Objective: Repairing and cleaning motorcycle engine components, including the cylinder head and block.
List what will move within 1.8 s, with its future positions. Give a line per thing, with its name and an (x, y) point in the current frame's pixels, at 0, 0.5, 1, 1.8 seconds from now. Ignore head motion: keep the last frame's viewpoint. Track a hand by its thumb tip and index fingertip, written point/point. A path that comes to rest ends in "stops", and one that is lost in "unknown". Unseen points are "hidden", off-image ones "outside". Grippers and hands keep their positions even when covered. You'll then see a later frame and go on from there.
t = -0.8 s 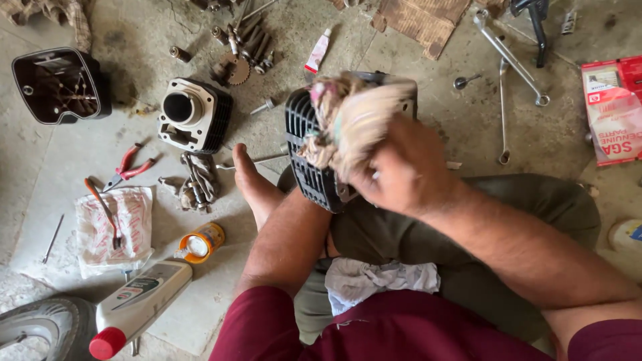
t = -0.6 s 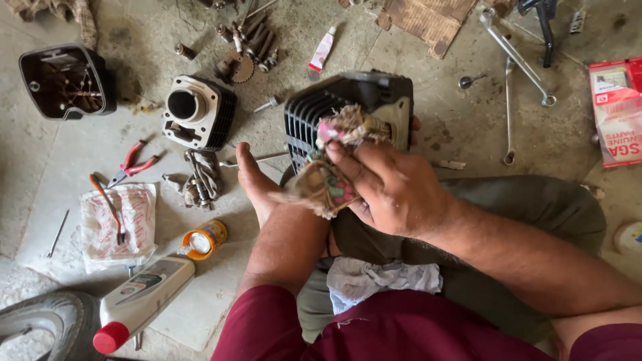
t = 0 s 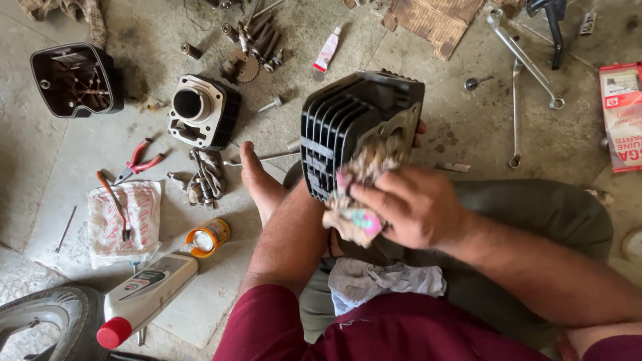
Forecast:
black finned cylinder head: (356, 128) (344, 130) (329, 132) (319, 126)
dirty patterned rag: (363, 188) (347, 200) (408, 89) (351, 183)
right hand: (351, 218)/(354, 183) (363, 231)/(337, 199) (380, 140)/(384, 119) (365, 204)/(374, 189)

